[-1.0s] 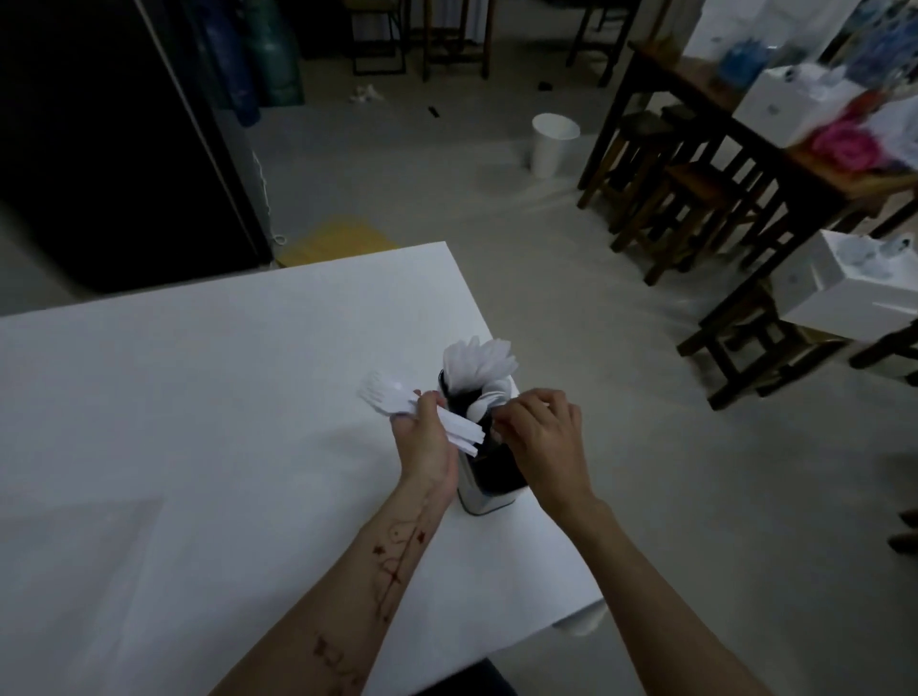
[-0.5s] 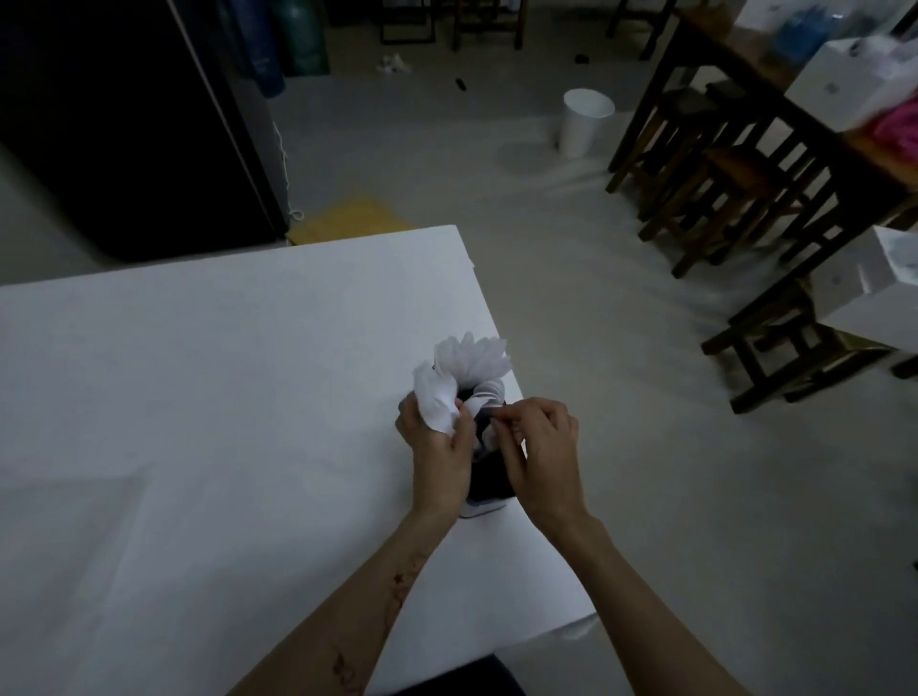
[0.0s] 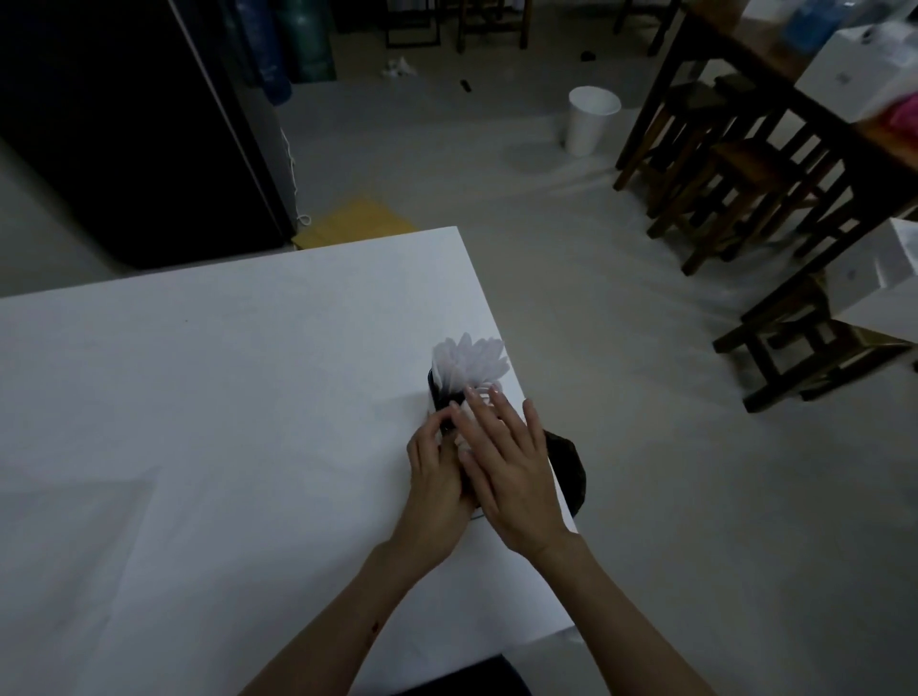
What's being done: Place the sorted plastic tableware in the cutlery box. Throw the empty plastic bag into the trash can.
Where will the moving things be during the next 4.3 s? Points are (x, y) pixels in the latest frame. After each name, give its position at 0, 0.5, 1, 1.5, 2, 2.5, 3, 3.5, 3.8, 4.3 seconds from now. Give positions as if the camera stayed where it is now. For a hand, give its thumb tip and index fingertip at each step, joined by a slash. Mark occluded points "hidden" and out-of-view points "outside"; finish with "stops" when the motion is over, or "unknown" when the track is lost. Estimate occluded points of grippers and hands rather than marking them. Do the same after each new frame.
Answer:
bunch of white plastic forks: (450, 427) (466, 451) (479, 438) (471, 426) (291, 291) (282, 297) stops
metal cutlery box with black rim: (466, 452) (466, 452) (466, 452) (466, 438) (289, 333) stops
clear plastic bag: (65, 581) (65, 581) (65, 581) (65, 581) (65, 581) (65, 581) outside (57, 582) outside outside
left hand: (474, 468)/(453, 410) (460, 468)/(456, 426) (435, 451)/(435, 407) (397, 344)/(434, 351) (175, 317)/(216, 312) (172, 334)/(203, 328) outside outside outside/(8, 585) outside
right hand: (466, 445)/(456, 401) (470, 444)/(483, 395) (462, 466)/(518, 404) (450, 486)/(505, 429) (338, 334)/(323, 269) (331, 334)/(350, 268) (66, 571)/(160, 548) (199, 519)/(210, 507) outside/(25, 537) (60, 601)/(124, 514)

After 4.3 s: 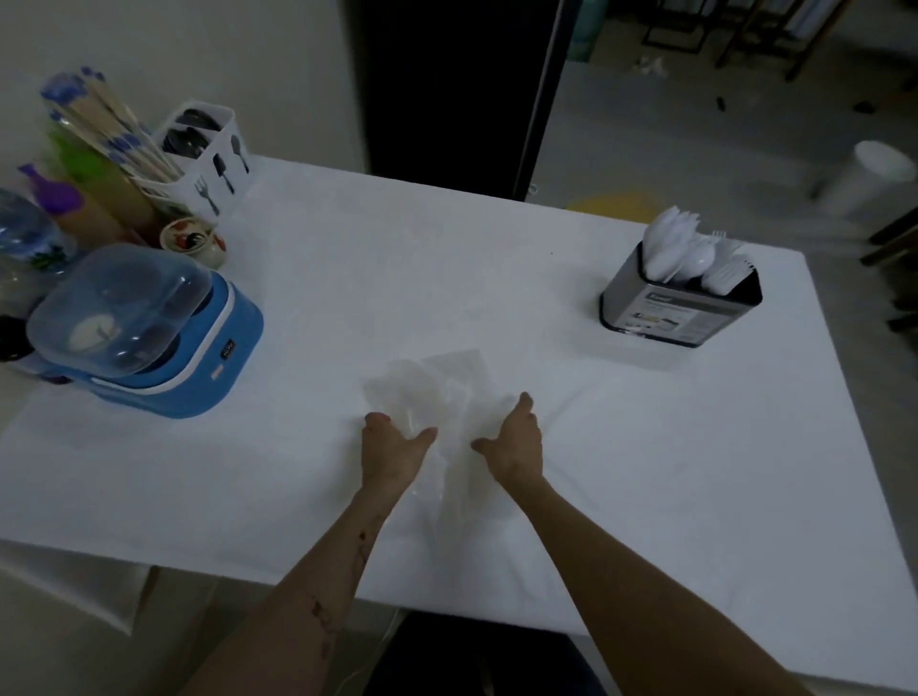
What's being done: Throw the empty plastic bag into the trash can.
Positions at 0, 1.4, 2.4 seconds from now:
clear plastic bag: (448, 431) (841, 514) (777, 527)
left hand: (438, 428)/(391, 421) (804, 500)/(802, 507) (749, 510)/(730, 492)
right hand: (473, 444)/(522, 398) (815, 539)/(824, 543) (744, 549)/(787, 551)

